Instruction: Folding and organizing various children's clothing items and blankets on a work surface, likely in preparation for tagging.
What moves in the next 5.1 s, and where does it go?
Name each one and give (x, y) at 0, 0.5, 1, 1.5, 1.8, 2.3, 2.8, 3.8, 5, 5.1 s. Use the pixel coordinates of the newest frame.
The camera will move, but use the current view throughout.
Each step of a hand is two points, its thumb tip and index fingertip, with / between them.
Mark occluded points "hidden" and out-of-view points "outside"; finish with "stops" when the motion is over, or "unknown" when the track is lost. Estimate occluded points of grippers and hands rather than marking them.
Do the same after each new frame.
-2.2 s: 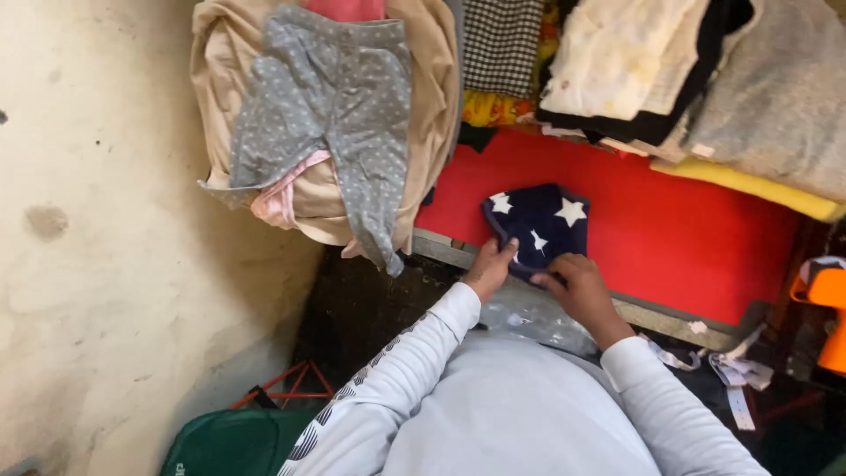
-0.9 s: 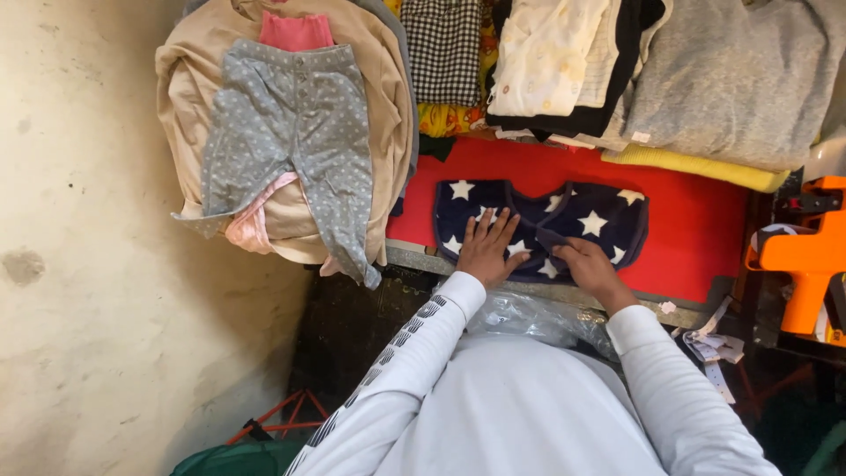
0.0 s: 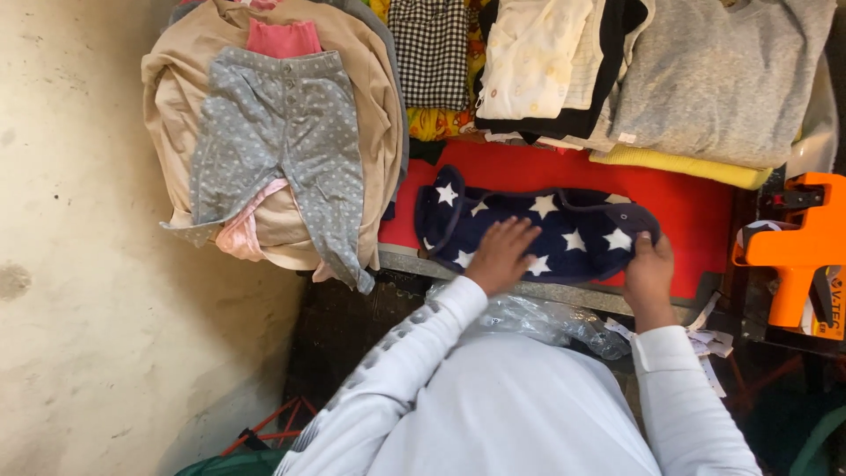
navy fleece vest with white stars: (539, 235) (532, 232) (515, 228) (539, 250) (535, 249) (539, 243) (575, 252) (540, 251) (528, 257) (533, 259)
left hand: (536, 258)/(541, 227) (485, 252)/(502, 242) (547, 277)/(560, 251) (523, 292)/(539, 272) (535, 302)/(537, 270) (443, 215)/(443, 207) (488, 225)/(481, 222) (431, 177)/(427, 175) (473, 247)/(466, 200) (524, 250)/(522, 218)
right hand: (646, 232)/(643, 224) (627, 211)/(635, 210) (562, 258)/(586, 272) (676, 245)/(690, 254) (648, 234)/(669, 207) (562, 275)/(564, 263) (491, 278)/(501, 253) (539, 305)/(537, 296) (573, 249)/(583, 235) (584, 238)/(585, 235)

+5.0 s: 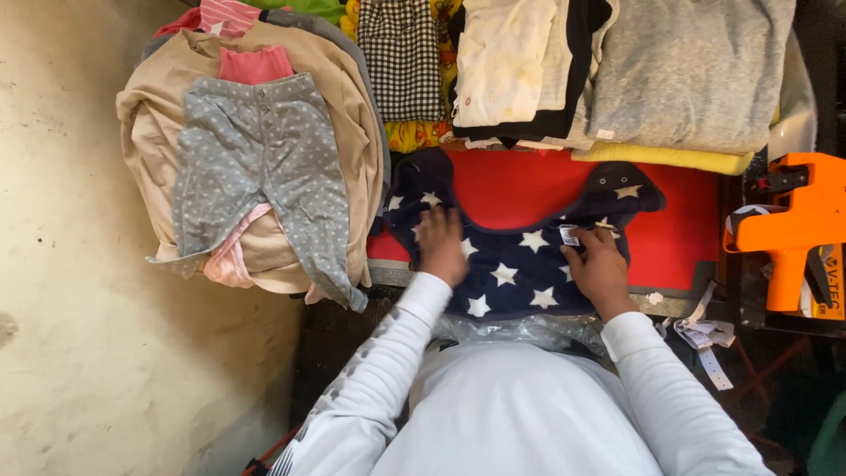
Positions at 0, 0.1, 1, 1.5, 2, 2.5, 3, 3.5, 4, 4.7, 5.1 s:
navy fleece vest with white stars: (518, 262) (524, 263) (521, 257) (523, 264) (503, 263) (429, 267) (448, 265) (444, 242) (278, 155) (285, 174) (285, 174)
black-and-white checkered pants: (400, 59) (400, 59) (400, 59) (400, 59) (400, 59) (400, 59) (400, 59) (400, 59) (400, 59) (396, 75) (456, 243)
left hand: (462, 256)/(452, 210) (513, 256)/(508, 224) (540, 283)/(536, 244) (514, 254)/(514, 236) (437, 238)/(423, 227) (350, 234)/(336, 211) (392, 239)/(383, 222) (411, 276)/(402, 255) (230, 197)/(158, 187) (378, 238)/(368, 230) (433, 249)/(419, 238)
right hand: (563, 250)/(571, 235) (572, 239)/(573, 235) (593, 225)/(586, 231) (584, 233)/(588, 226) (539, 238)/(545, 224) (477, 247)/(476, 221) (443, 243)/(435, 233) (452, 189)/(452, 176) (309, 105)/(304, 51) (430, 125)/(424, 119) (511, 288)/(491, 281)

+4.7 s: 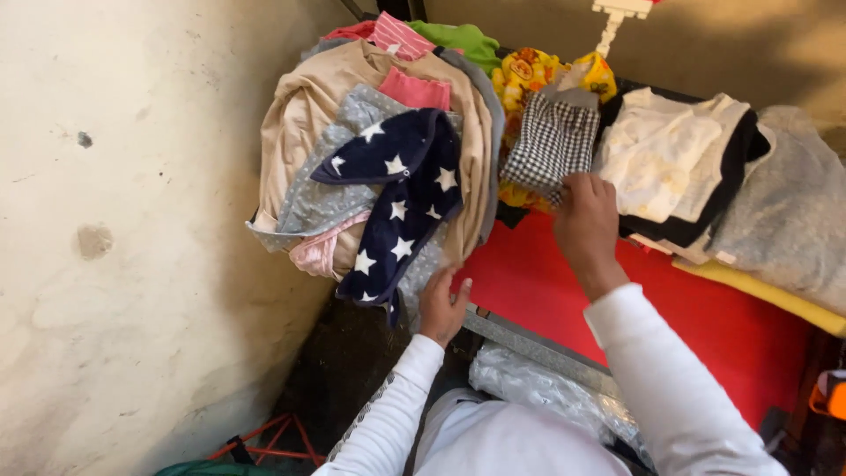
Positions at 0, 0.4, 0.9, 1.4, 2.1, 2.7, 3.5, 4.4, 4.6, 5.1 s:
black-and-white checkered pants: (553, 143) (538, 307) (591, 308) (630, 327) (603, 354) (648, 354) (583, 340) (596, 325) (590, 323) (615, 366)
left hand: (472, 278)/(460, 267) (510, 303)/(494, 287) (546, 315)/(543, 294) (531, 329)/(544, 289) (654, 378)/(632, 315) (582, 298)/(559, 277) (518, 315)/(507, 307) (489, 292)/(454, 283) (498, 264)/(474, 265) (516, 300)/(510, 292)
right hand: (568, 196)/(566, 190) (583, 370)/(563, 356) (636, 329)/(638, 314) (659, 369)/(672, 351) (634, 373)/(621, 349) (673, 331)/(666, 300) (658, 397)/(669, 359) (686, 380)/(704, 364) (707, 346)/(738, 354) (745, 375)/(749, 373)

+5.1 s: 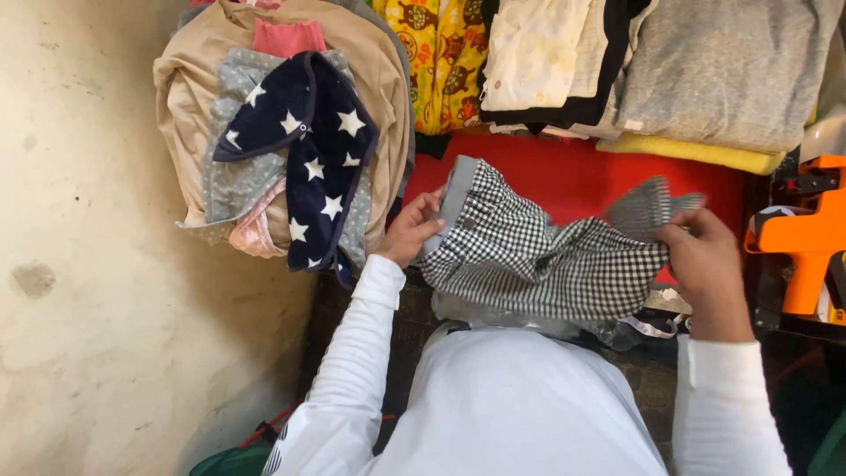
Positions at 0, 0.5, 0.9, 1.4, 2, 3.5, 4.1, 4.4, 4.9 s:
black-and-white checkered pants: (542, 258) (551, 248) (554, 249) (542, 191) (543, 202) (543, 204) (544, 205) (549, 211) (549, 211)
left hand: (444, 223)/(435, 217) (443, 211)/(419, 192) (457, 199)/(443, 197) (486, 218)/(478, 209) (473, 257)/(470, 257) (510, 234)/(480, 196) (509, 235)/(481, 199) (515, 238)/(486, 200) (549, 250)/(512, 209)
right hand: (661, 232)/(665, 228) (647, 246)/(661, 209) (651, 233)/(653, 221) (649, 253)/(653, 236) (615, 259)/(621, 232) (637, 252)/(640, 225) (673, 298)/(682, 283) (676, 300)/(676, 285) (690, 302)/(688, 285)

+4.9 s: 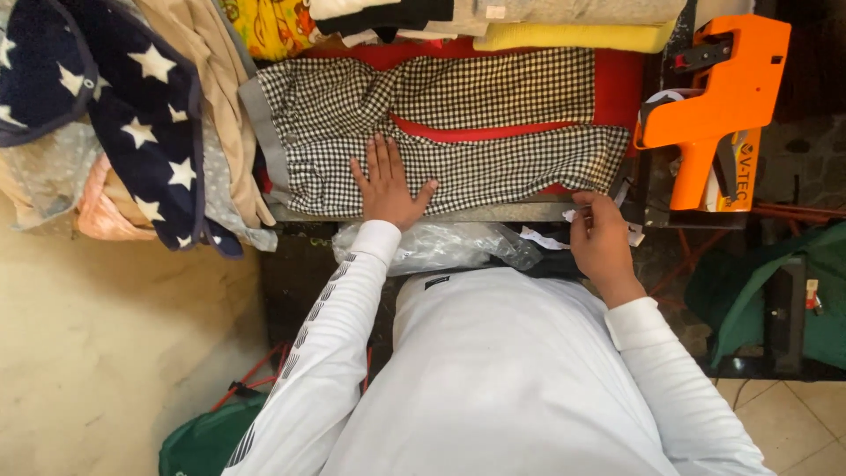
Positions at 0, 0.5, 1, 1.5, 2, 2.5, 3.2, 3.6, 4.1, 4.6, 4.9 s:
black-and-white checkered pants: (430, 139) (430, 139) (430, 139) (434, 146) (430, 152) (433, 147) (425, 151) (419, 153) (421, 154) (450, 148) (441, 147)
left hand: (437, 183)/(392, 141) (437, 182)/(390, 139) (433, 195)/(395, 153) (369, 155)/(357, 133) (364, 155)/(347, 121) (360, 156)/(331, 125) (361, 164)/(331, 126) (294, 161)/(256, 138) (342, 162)/(338, 146) (384, 165)/(384, 158) (369, 197)/(335, 196)
right hand: (580, 216)/(578, 198) (602, 226)/(602, 206) (531, 191)/(538, 178) (488, 148)/(490, 122) (525, 83)/(524, 78) (511, 107)/(500, 71) (532, 140)/(534, 111) (498, 125)/(508, 100) (399, 163)/(401, 148) (395, 172)/(397, 169) (396, 174)/(405, 171)

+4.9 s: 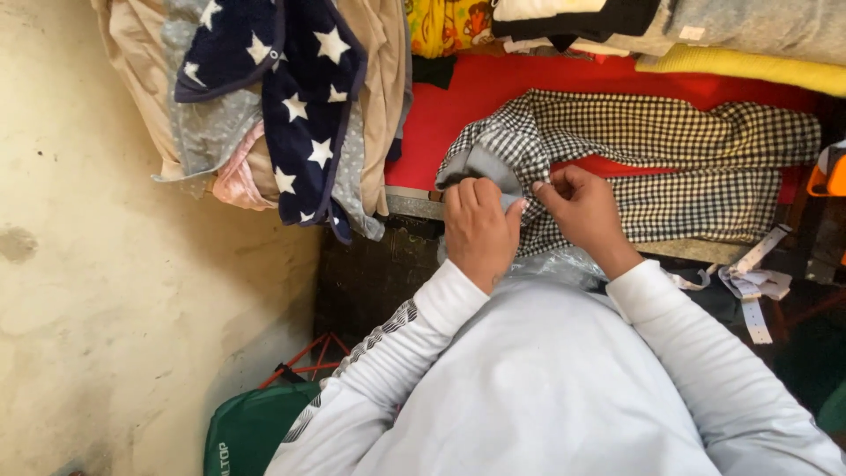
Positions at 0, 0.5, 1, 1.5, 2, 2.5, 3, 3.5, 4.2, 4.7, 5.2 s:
black-and-white checkered pants: (621, 165) (619, 172) (619, 173) (620, 172) (620, 173) (638, 172) (638, 174) (647, 175) (652, 174) (653, 170) (643, 169)
left hand: (524, 205)/(494, 198) (531, 178)/(525, 172) (527, 182)/(531, 185) (526, 187)/(533, 192) (523, 179)/(527, 196) (537, 201)/(532, 149) (501, 148)/(500, 139) (543, 198)/(541, 201) (530, 196)/(549, 162) (550, 202)/(542, 207) (528, 195)/(520, 200)
right hand: (540, 187)/(547, 185) (529, 188)/(534, 174) (530, 202)/(534, 178) (542, 187)/(531, 184) (526, 209)/(539, 178) (566, 181)/(565, 192) (552, 217)/(561, 218) (555, 202)/(572, 177) (569, 178)/(569, 184) (570, 176)/(568, 193) (617, 181)/(617, 190)

